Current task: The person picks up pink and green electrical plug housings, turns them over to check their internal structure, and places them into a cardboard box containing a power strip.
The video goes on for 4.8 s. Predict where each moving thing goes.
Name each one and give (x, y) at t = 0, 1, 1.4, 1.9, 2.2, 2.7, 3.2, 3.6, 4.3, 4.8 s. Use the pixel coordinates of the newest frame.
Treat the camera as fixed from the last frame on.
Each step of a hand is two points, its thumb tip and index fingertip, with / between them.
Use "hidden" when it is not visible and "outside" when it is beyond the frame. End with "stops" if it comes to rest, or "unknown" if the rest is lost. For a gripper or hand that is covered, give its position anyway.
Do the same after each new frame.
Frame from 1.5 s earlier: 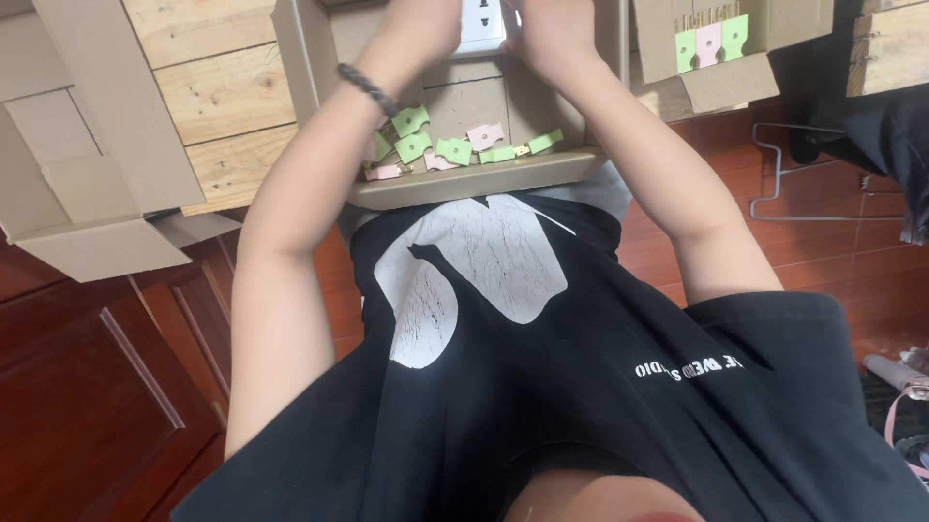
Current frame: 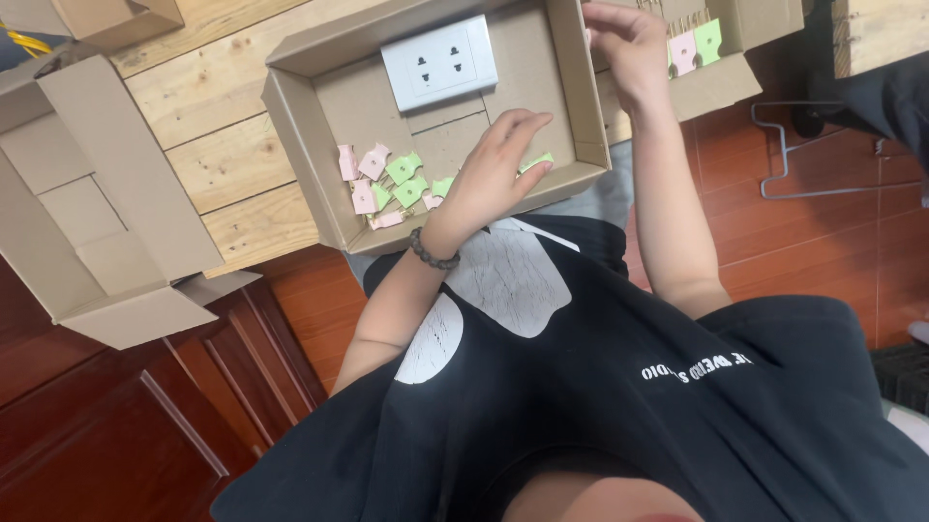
large open cardboard box with loose plugs: (440, 116) (440, 116) (441, 119) (379, 128) (329, 138) (292, 138) (267, 135) (274, 142) stops
pink plug housing: hidden hidden hidden (595, 20) (595, 20) (571, 27) (548, 33) (530, 38) hidden hidden
left hand: (546, 164)/(545, 121) (543, 172)/(547, 139) (536, 224)/(558, 182) (461, 217)/(491, 188) (470, 211)/(477, 149) (445, 207)/(443, 165) (415, 211)/(420, 172) (423, 212)/(425, 169) (441, 209)/(432, 169) (439, 207)/(431, 168)
right hand: (585, 43)/(575, 11) (576, 42)/(571, 23) (608, 87)/(593, 76) (532, 125)/(520, 106) (473, 145)/(461, 120) (557, 54)/(561, 19) (565, 27)/(561, 14) (528, 53)/outside outside outside

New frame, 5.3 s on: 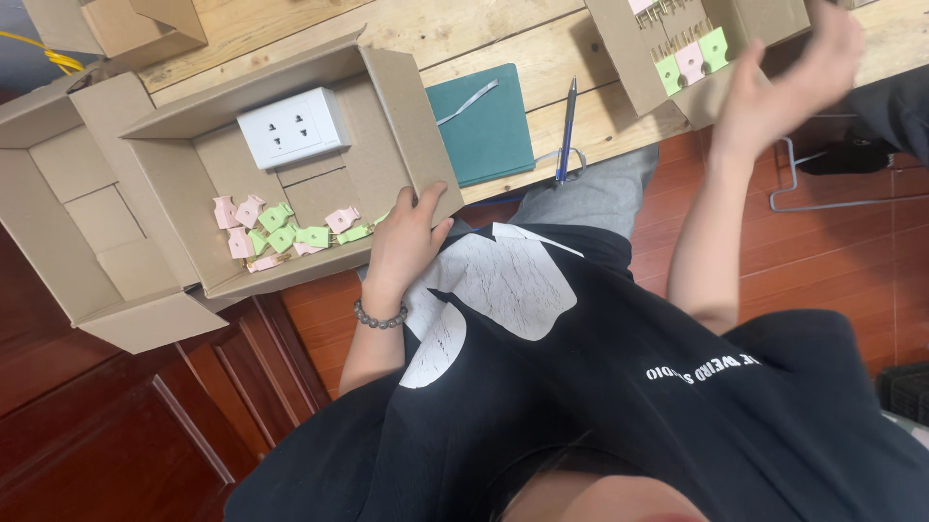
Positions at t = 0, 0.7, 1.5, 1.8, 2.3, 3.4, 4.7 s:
large open cardboard box with loose plugs: (290, 170) (269, 173) (238, 187) (236, 203) stops
small cardboard box of arranged plugs: (682, 38) (670, 46) (570, 71) (501, 113) (484, 136) (479, 126) (488, 146)
left hand: (449, 222)/(442, 190) (422, 218)/(409, 174) (395, 200)/(374, 170) (457, 204)/(406, 164) (467, 215)/(403, 181) (446, 169)/(413, 135) (484, 203)/(453, 153)
right hand: (747, 51)/(801, 19) (674, 94)/(687, 96) (622, 108)/(627, 94) (566, 122)/(562, 112) (550, 130)/(542, 122) (521, 133)/(546, 62) (516, 180)/(503, 126)

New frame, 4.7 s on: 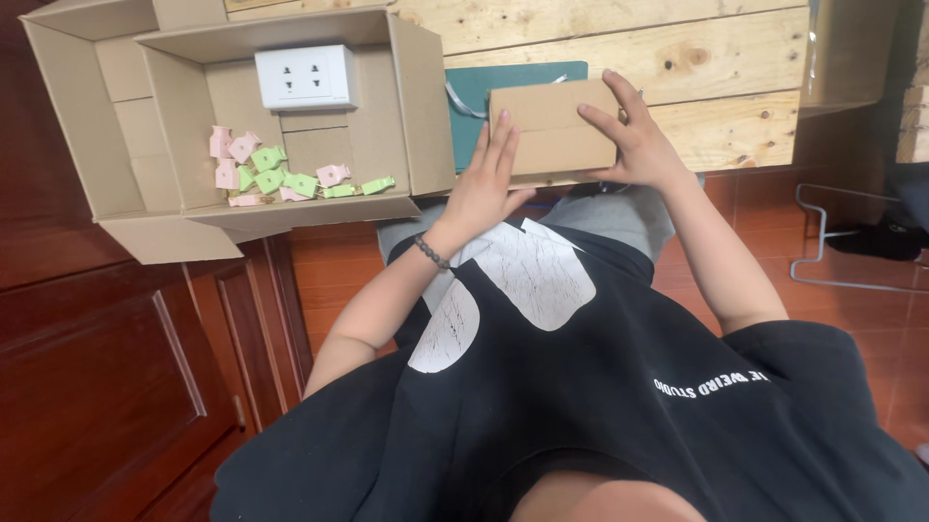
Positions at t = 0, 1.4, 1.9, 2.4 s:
small cardboard box of arranged plugs: (553, 130) hidden hidden outside
right hand: (570, 175)/(575, 113) (717, 97)/(735, 82) (706, 108)/(721, 92) (706, 118)/(722, 102)

